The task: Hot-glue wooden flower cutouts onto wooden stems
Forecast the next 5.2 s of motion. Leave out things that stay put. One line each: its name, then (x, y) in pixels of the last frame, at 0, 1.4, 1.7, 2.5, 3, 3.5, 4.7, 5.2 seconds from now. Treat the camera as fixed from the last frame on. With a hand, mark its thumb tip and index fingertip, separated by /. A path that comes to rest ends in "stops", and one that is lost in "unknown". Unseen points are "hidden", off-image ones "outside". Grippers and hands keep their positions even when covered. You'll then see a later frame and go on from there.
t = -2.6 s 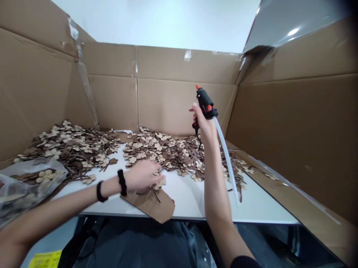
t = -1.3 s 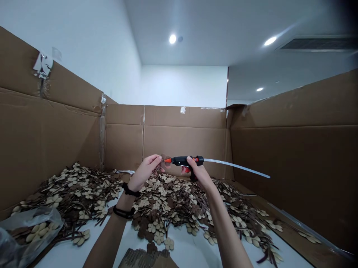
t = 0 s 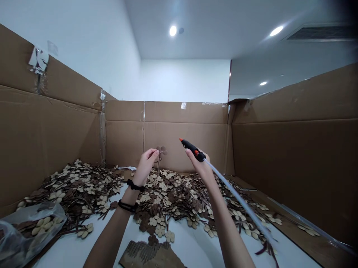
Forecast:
black and orange hot glue gun: (193, 150) (195, 148) (192, 149) (189, 150) (187, 151) (182, 151) (204, 147) (198, 149)
brown wooden flower with stem: (161, 153) (178, 157) (175, 156) (172, 156) (172, 157) (169, 160) hidden hidden
left hand: (160, 151)/(161, 155) (169, 187)/(169, 190) (161, 154)/(161, 155) (169, 156)/(168, 160) (168, 156)/(165, 158) (170, 159)/(169, 163) unknown
right hand: (185, 150)/(189, 156) (183, 155)/(188, 152) (180, 155)/(185, 153) (178, 155)/(181, 154) (175, 155)/(180, 155) (172, 159)/(177, 157) (192, 153)/(196, 152) (188, 155)/(191, 154)

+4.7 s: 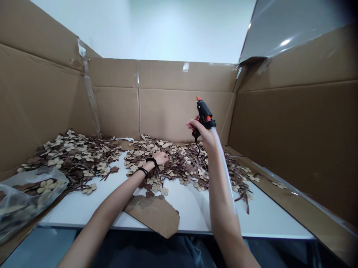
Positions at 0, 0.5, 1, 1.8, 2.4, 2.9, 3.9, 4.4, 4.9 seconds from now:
black and orange hot glue gun: (205, 113) (198, 115) (198, 113) (182, 127) (182, 129) (182, 129) (185, 119) (190, 118) (188, 118)
brown wooden flower with stem: hidden hidden hidden (160, 131) (161, 134) (159, 133) (168, 132) (172, 129) (170, 129)
right hand: (191, 120)/(194, 119) (186, 121)/(189, 121) (190, 114)/(188, 122) (182, 121)/(181, 137) (181, 124)/(186, 138) (180, 123)/(186, 137) (173, 129)/(178, 127) (178, 126)/(183, 125) (177, 126)/(182, 125)

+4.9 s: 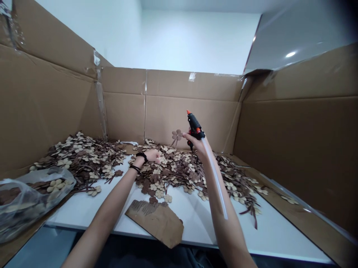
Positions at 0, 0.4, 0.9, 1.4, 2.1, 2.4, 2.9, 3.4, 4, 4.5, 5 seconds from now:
black and orange hot glue gun: (195, 126) (192, 127) (194, 125) (192, 126) (186, 127) stops
small wooden flower cutout: hidden (166, 137) (171, 133) stops
right hand: (184, 133)/(188, 132) (181, 133)/(186, 133) (182, 132)/(187, 132) (180, 132)/(185, 131) (177, 131)/(181, 133) (176, 133)/(181, 133) (178, 131)/(181, 133) (178, 133)/(181, 133) (177, 133)/(181, 132) (177, 131)/(181, 132) (175, 134)/(180, 132)

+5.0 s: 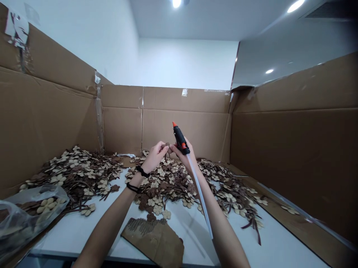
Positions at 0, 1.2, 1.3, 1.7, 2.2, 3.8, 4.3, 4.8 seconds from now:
black and orange hot glue gun: (180, 139) (203, 134) (200, 135) (188, 141) (184, 146) (173, 147) (185, 139) (190, 137)
brown wooden flower with stem: hidden hidden (165, 165) (164, 151) (163, 149) (168, 163) (171, 151) (172, 148)
right hand: (171, 146)/(176, 144) (194, 136)/(194, 138) (193, 136)/(192, 141) (186, 141)/(184, 149) (188, 139)/(186, 154) (169, 158)/(169, 155) (176, 149)/(180, 147) (178, 146)/(182, 143)

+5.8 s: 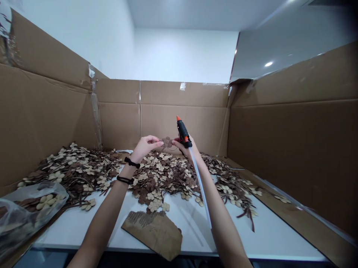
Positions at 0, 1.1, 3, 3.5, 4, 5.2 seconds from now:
black and orange hot glue gun: (183, 132) (181, 134) (206, 128) (210, 127) (199, 129) (181, 141)
left hand: (165, 143)/(160, 144) (166, 145)/(160, 147) (123, 139)/(123, 139) unknown
right hand: (172, 141)/(177, 138) (170, 142)/(173, 140) (192, 136)/(198, 134) (195, 132)/(200, 130) (185, 136)/(188, 132) (184, 134)/(181, 150)

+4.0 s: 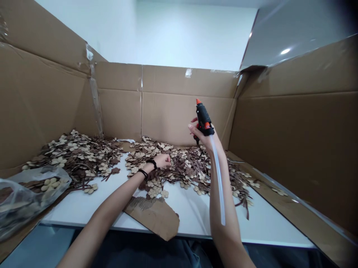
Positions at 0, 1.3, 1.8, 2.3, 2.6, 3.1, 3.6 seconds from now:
black and orange hot glue gun: (204, 118) (184, 130) (188, 129) (188, 129) (193, 122) (187, 123) (191, 126)
brown wooden flower with stem: hidden (161, 134) (168, 149) (173, 160) (171, 141) (172, 135) (167, 130)
left hand: (171, 148)/(173, 146) (161, 130)/(161, 135) unknown
right hand: (188, 126)/(191, 121) (187, 123)/(183, 140) (192, 121)/(186, 138) (193, 121)/(187, 137) (185, 125)/(185, 130) (174, 132)/(179, 128) (197, 120)/(187, 134)

